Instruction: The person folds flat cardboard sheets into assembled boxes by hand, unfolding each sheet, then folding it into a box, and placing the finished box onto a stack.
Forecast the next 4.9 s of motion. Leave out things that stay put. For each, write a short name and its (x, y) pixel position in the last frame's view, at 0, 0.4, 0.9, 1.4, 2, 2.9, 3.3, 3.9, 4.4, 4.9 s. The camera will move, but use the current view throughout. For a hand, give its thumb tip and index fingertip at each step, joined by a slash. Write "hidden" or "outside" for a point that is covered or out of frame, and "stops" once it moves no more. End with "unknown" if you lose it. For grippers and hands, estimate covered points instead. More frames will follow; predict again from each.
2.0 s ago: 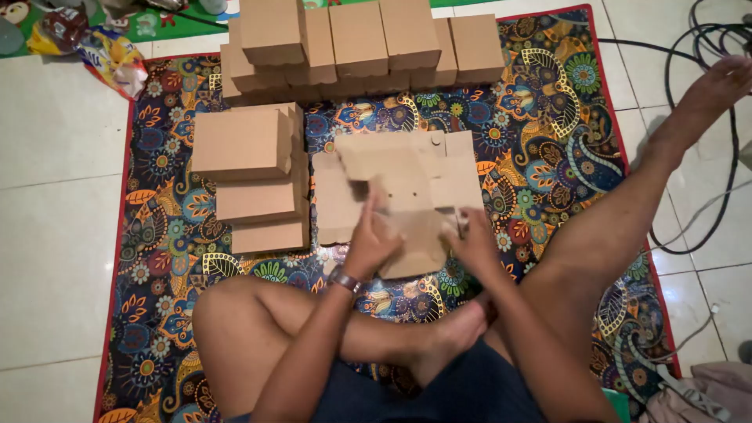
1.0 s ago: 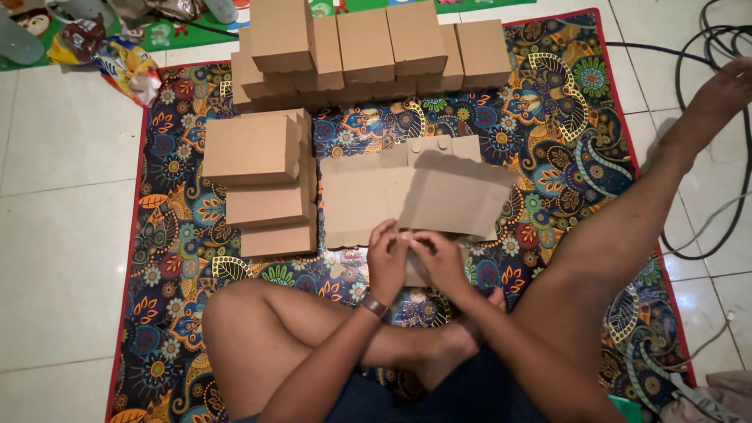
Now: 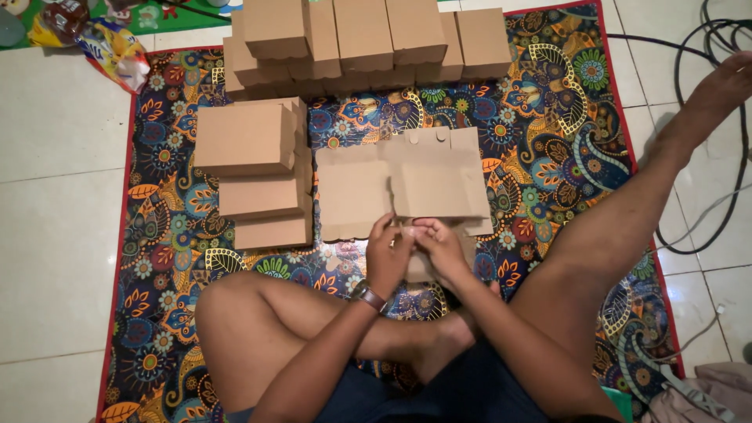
brown cardboard box with scalloped lid: (435, 214) (440, 220) (408, 208) (409, 203) (397, 223) (396, 220) (416, 218) (428, 228) (446, 228) (442, 222)
left hand: (410, 232)/(409, 235) (416, 235)/(408, 228) (372, 213)/(369, 203) (382, 211)/(366, 213) (393, 227)/(390, 209) (425, 261)/(431, 230) (368, 202)/(339, 194) (398, 215)/(404, 207) (419, 228)/(423, 221) (421, 226)/(420, 223)
right hand: (415, 233)/(414, 222) (415, 236)/(414, 234) (448, 216)/(472, 195) (442, 229)/(478, 194) (428, 255)/(429, 228) (424, 239)/(440, 230) (455, 227)/(450, 225) (435, 225)/(444, 226) (439, 231)/(438, 234) (433, 231)/(437, 228)

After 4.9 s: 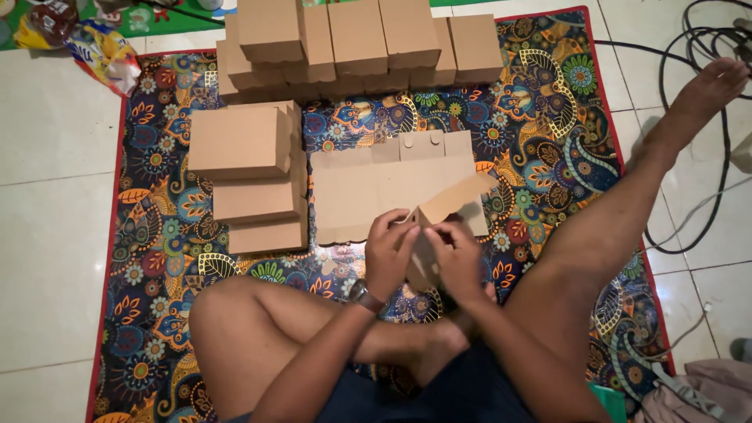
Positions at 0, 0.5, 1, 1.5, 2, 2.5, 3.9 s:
brown cardboard box with scalloped lid: (437, 223) (437, 222) (446, 227) (446, 228) (412, 227) (386, 220) (383, 213)
left hand: (417, 227)/(415, 224) (421, 230)/(418, 229) (424, 235)/(417, 233) (423, 234)/(416, 211) (374, 203)/(374, 179) (418, 235)/(409, 229) (416, 235)/(415, 221)
right hand: (428, 232)/(432, 229) (429, 233)/(429, 231) (429, 242)/(430, 235) (429, 236)/(439, 225) (465, 208)/(465, 200) (433, 229)/(431, 219) (428, 232)/(425, 222)

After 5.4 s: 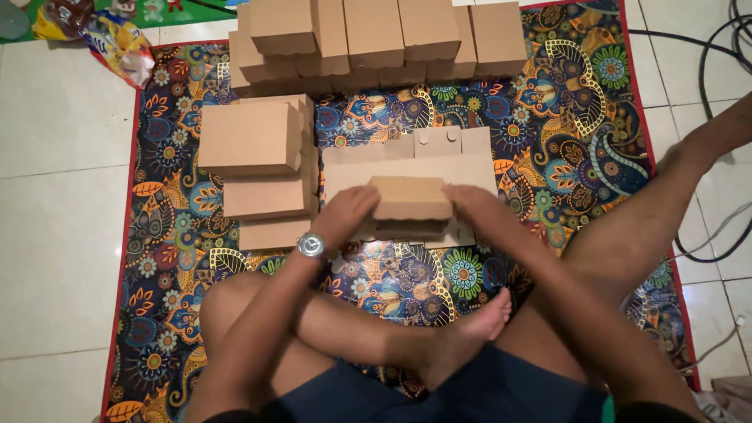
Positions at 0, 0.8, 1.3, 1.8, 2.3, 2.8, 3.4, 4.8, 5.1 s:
brown cardboard box with scalloped lid: (410, 206) (408, 207) (407, 202) (405, 203) (402, 199) (408, 210) (406, 212) (421, 209) (504, 90)
left hand: (372, 206)/(382, 192) (376, 230)/(377, 213) (373, 214)/(369, 206) (411, 246)/(387, 213) (414, 236)/(409, 222) (410, 228)/(411, 225) (403, 234)/(405, 199) (416, 227)/(377, 185) (426, 218)/(415, 185)
right hand: (451, 190)/(444, 199) (442, 232)/(433, 213) (428, 239)/(419, 225) (428, 238)/(422, 213) (429, 240)/(433, 205) (435, 221)/(431, 205) (443, 221)/(432, 201) (439, 236)/(450, 207) (512, 126)/(528, 111)

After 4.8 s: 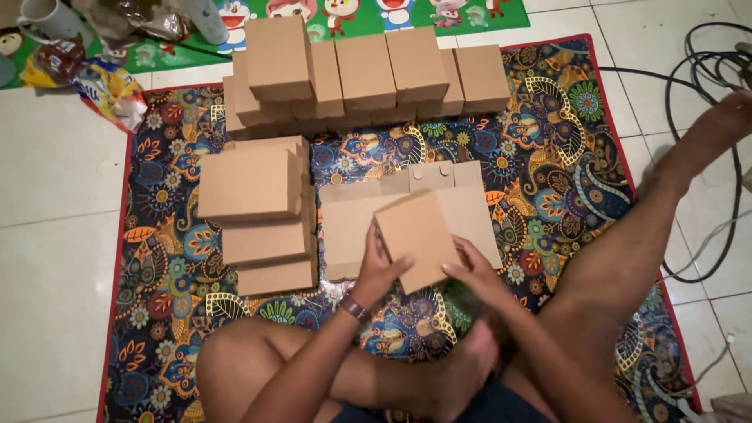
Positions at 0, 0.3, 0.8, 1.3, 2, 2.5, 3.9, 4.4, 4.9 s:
brown cardboard box with scalloped lid: (417, 241) (492, 123) (477, 44) (471, 47) (468, 56) stops
flat die-cut cardboard sheet: (405, 194) (405, 194) (405, 194) (405, 194) (405, 194) (415, 230) (411, 233) (459, 212) (451, 233)
left hand: (414, 261)/(372, 219) (423, 252)/(410, 218) (409, 241)/(407, 224) (413, 243)/(410, 226) (405, 279)/(410, 253) (408, 272)/(409, 268) (440, 306)/(439, 276) (398, 270)/(402, 253) (393, 270)/(370, 255)
right hand: (437, 269)/(446, 237) (503, 158)/(516, 143) (497, 56)/(499, 57) (493, 56)/(494, 62) (446, 285)/(435, 246) (456, 288)/(448, 266) (479, 219)/(462, 216) (436, 276)/(431, 246) (486, 279)/(499, 269)

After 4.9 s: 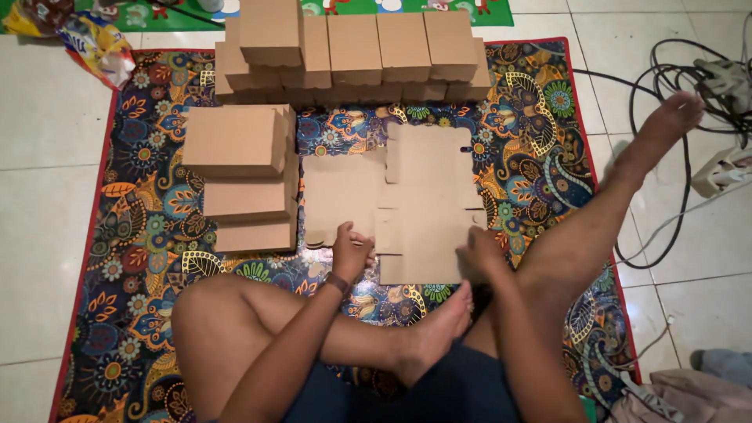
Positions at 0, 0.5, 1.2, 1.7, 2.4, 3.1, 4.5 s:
flat die-cut cardboard sheet: (428, 204) (445, 211) (412, 199) (404, 196) (400, 192) stops
left hand: (371, 237)/(350, 224) (388, 257)/(385, 247) (366, 234)/(367, 213) (350, 236)/(352, 218) (376, 237)/(385, 225) (410, 266)/(407, 235) (390, 241)/(389, 217)
right hand: (457, 253)/(470, 246) (504, 228)/(513, 220) (451, 221)/(458, 212) (445, 230)/(451, 234) (421, 237)/(427, 231) (429, 240)/(415, 225) (400, 257)/(398, 236)

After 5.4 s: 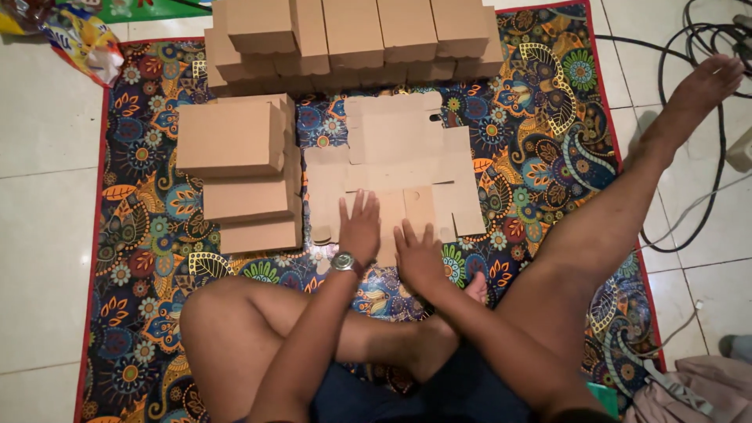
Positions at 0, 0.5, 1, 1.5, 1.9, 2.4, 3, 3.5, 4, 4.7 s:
flat die-cut cardboard sheet: (396, 180) (400, 186) (409, 216) (409, 212) (408, 213) (415, 249) (403, 246) (400, 244) (398, 239) (405, 218)
left hand: (378, 219)/(377, 200) (382, 280)/(382, 270) (367, 224)/(340, 200) (404, 229)/(395, 213) (403, 236)/(393, 219) (383, 249)/(382, 246) (384, 217)/(381, 206) (391, 215)/(376, 206) (375, 200)/(369, 179) (354, 184)/(336, 159)
right hand: (397, 255)/(395, 229) (401, 263)/(400, 236) (456, 218)/(471, 210) (416, 221)/(424, 209) (432, 234)/(430, 227) (460, 220)/(459, 221) (423, 213)/(415, 205) (421, 217)/(415, 206) (419, 207)/(420, 168) (453, 178)/(465, 155)

